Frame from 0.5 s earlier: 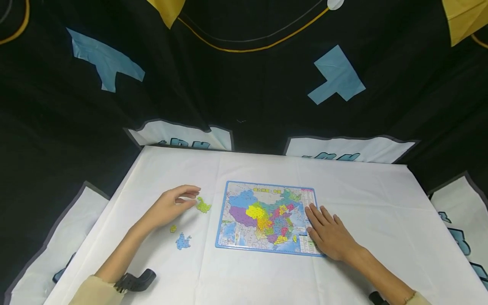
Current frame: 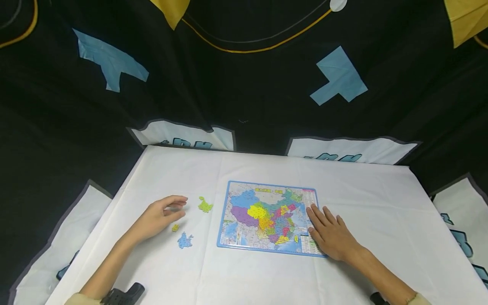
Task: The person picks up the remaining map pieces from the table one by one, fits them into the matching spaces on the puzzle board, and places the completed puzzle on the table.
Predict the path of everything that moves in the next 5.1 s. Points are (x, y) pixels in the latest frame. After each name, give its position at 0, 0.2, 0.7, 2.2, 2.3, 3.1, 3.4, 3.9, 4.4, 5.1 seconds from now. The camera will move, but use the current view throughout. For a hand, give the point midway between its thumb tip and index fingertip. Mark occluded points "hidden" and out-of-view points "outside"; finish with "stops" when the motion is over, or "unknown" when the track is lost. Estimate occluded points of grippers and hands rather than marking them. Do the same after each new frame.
light green map puzzle piece: (205, 205) (205, 205) (206, 206) (233, 192) (234, 192) (278, 195) (290, 195) (296, 195) stops
left hand: (182, 206) (188, 203) (198, 203) (225, 190) (226, 190) (269, 194) (281, 192) (288, 192) stops

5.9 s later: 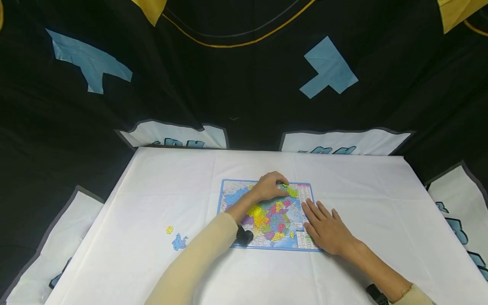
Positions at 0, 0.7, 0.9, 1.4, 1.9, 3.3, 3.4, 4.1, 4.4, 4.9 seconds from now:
left hand: (283, 188) (282, 188) (282, 188) (282, 188) (279, 185) (285, 190) (285, 190) (278, 182) (267, 175) (225, 168)

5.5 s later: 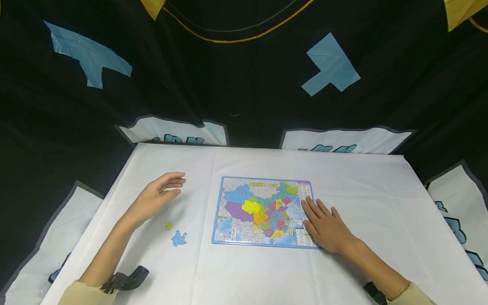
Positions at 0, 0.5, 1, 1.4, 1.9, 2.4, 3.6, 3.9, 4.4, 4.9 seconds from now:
small yellow map puzzle piece: (169, 226) (169, 226) (169, 226) (168, 227) (168, 227) (168, 226) (260, 199) (278, 208) (288, 219) (288, 221)
left hand: (179, 183) (163, 212) (164, 225) (166, 224) (163, 224) (164, 224) (253, 200) (272, 209) (282, 219) (281, 221)

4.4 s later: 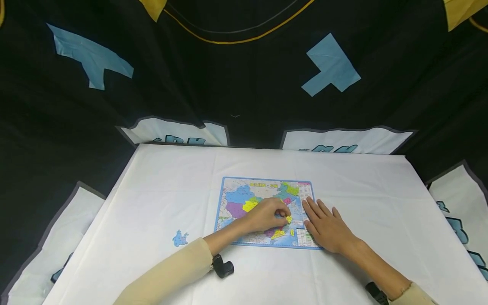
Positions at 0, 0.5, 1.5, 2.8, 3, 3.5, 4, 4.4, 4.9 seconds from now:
left hand: (283, 219) (282, 221) (283, 222) (276, 212) (264, 204) (207, 199) (175, 224) (176, 237) (175, 239)

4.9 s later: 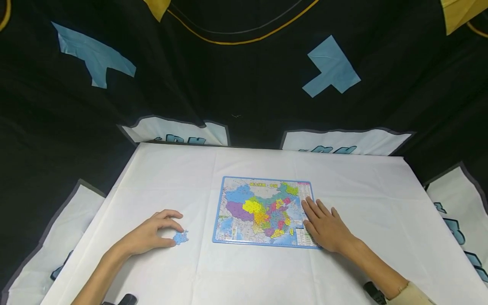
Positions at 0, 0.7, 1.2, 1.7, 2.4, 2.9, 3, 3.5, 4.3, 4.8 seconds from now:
blue map puzzle piece: (181, 238) (194, 222) (224, 219) (244, 225) (256, 229) stops
left hand: (175, 237) (189, 222) (218, 218) (238, 223) (249, 226) (250, 227) (250, 227) (251, 228) stops

